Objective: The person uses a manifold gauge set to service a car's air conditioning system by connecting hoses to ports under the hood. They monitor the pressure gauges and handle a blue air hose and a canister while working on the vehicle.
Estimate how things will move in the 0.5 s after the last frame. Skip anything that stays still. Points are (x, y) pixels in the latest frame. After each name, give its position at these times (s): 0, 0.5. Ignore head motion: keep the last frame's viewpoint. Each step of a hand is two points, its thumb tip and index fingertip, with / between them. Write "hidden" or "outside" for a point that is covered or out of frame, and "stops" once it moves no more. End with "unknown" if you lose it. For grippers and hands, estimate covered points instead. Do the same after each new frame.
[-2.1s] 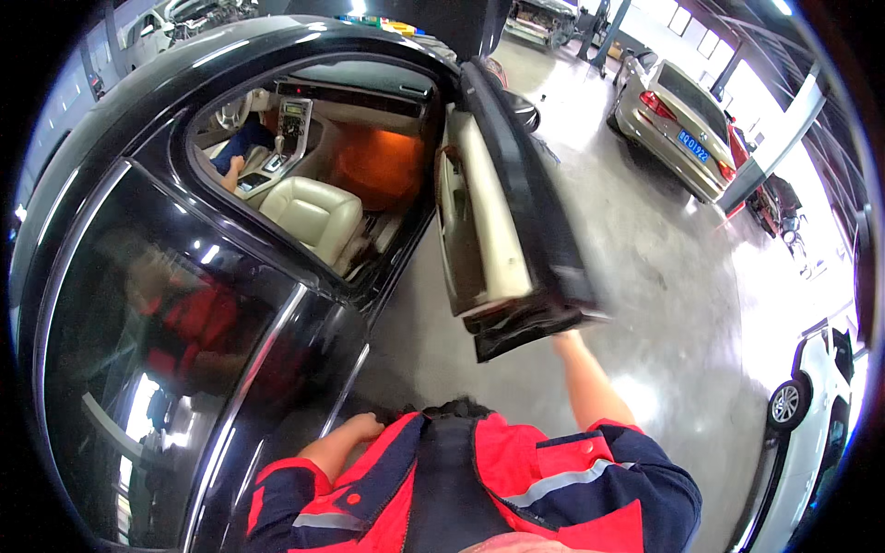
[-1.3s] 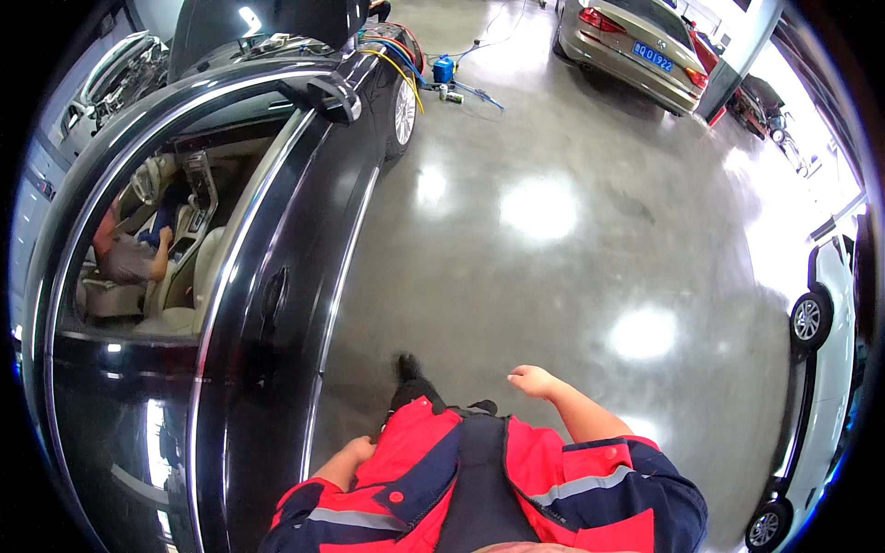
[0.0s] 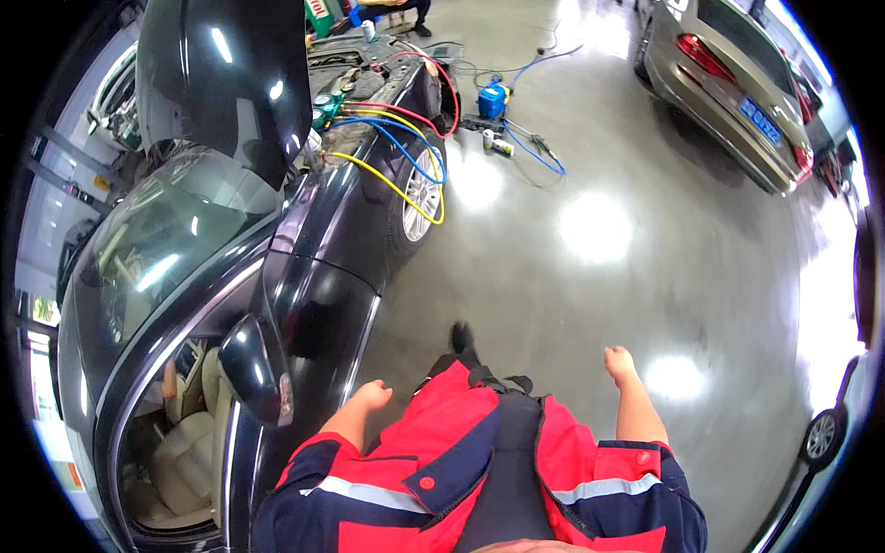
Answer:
left hand: (392, 392)/(382, 386) (429, 219)/(422, 221)
right hand: (605, 352)/(607, 354) (593, 260)/(596, 264)

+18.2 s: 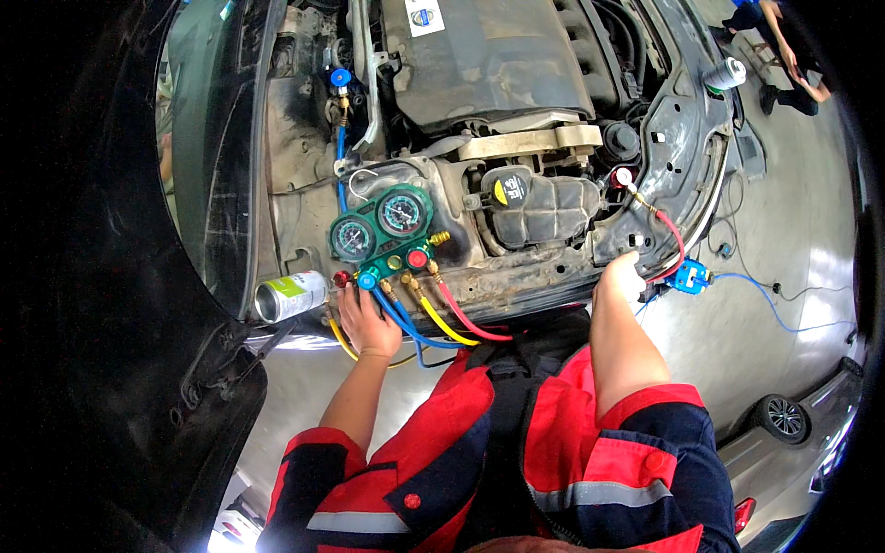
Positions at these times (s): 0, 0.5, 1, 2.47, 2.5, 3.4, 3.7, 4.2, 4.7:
blue air hose: (767, 297) (767, 297) (767, 297) (767, 297) (767, 297) (657, 352) (687, 369) (716, 435) (743, 440)
long-nozzle air blow gun: hidden (636, 339) (636, 339) (636, 339) (636, 339) (636, 339) (639, 343) (680, 406) (676, 430)
left hand: (382, 310)/(360, 283) (380, 302)/(359, 281) (372, 289)/(351, 269) (576, 416)/(580, 394) (571, 420)/(579, 399) (544, 444)/(545, 426) (561, 435)/(565, 421) (629, 404)/(623, 392) (666, 418)/(658, 400)

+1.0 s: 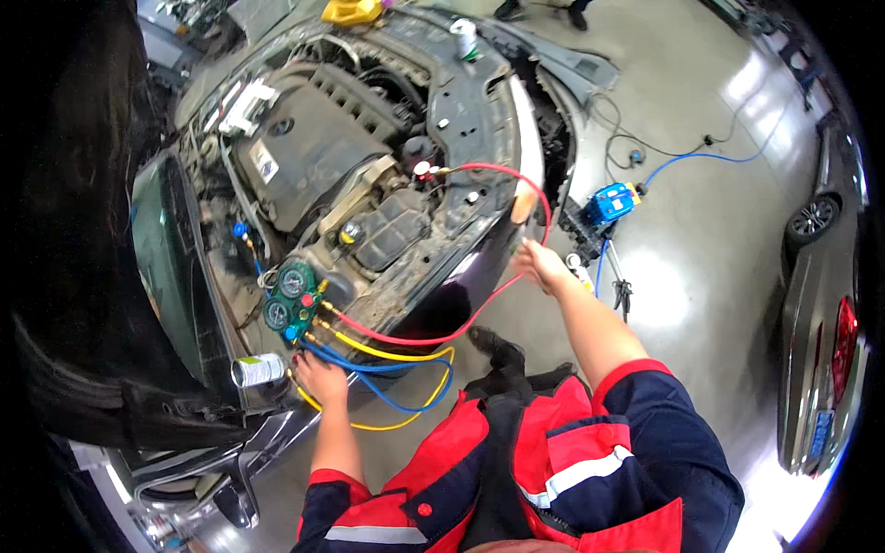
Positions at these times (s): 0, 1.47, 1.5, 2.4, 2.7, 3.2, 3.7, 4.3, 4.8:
blue air hose: (603, 256) (603, 256) (603, 256) (608, 295) (639, 279) (705, 287) (771, 264) (810, 307) (785, 325)
long-nozzle air blow gun: (621, 290) (621, 290) (621, 290) (621, 290) (626, 292) (702, 306) (703, 322) (667, 307) (624, 307)
left hand: (327, 360)/(305, 351) (576, 379)/(571, 360) (575, 386)/(574, 365) (571, 426)/(563, 410) (582, 408)/(579, 394) (619, 332)/(607, 328) (662, 314)/(643, 306) (734, 329)/(724, 325) (687, 328)/(681, 322)
right hand: (524, 239)/(515, 255) (652, 365)/(649, 370) (650, 360)/(647, 365) (599, 337)/(600, 337) (637, 322)/(637, 326) (702, 332)/(701, 334) (782, 281)/(776, 282) unknown

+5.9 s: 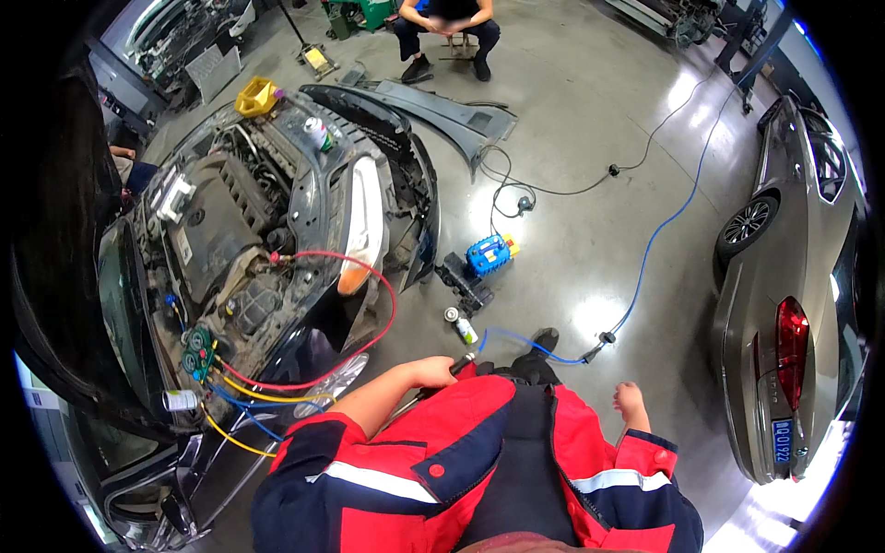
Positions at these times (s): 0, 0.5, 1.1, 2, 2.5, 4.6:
blue air hose: (567, 361) (621, 323) (657, 279) (669, 120) (613, 106) hidden
long-nozzle air blow gun: (449, 369) (546, 314) (599, 269) (568, 179) (569, 113) hidden
white and green canister: (318, 134) (318, 134) (318, 134) (318, 134) (318, 134) (296, 213)
left hand: (460, 387)/(451, 376) (557, 319)/(564, 305) (588, 241)/(590, 220) (543, 145)/(535, 143) (474, 193)/(466, 206) (301, 214)/(285, 234)
right hand: (619, 388)/(616, 387) (628, 318)/(631, 307) (632, 273)/(633, 265) (594, 154)/(583, 147) (582, 103)/(585, 104) unknown

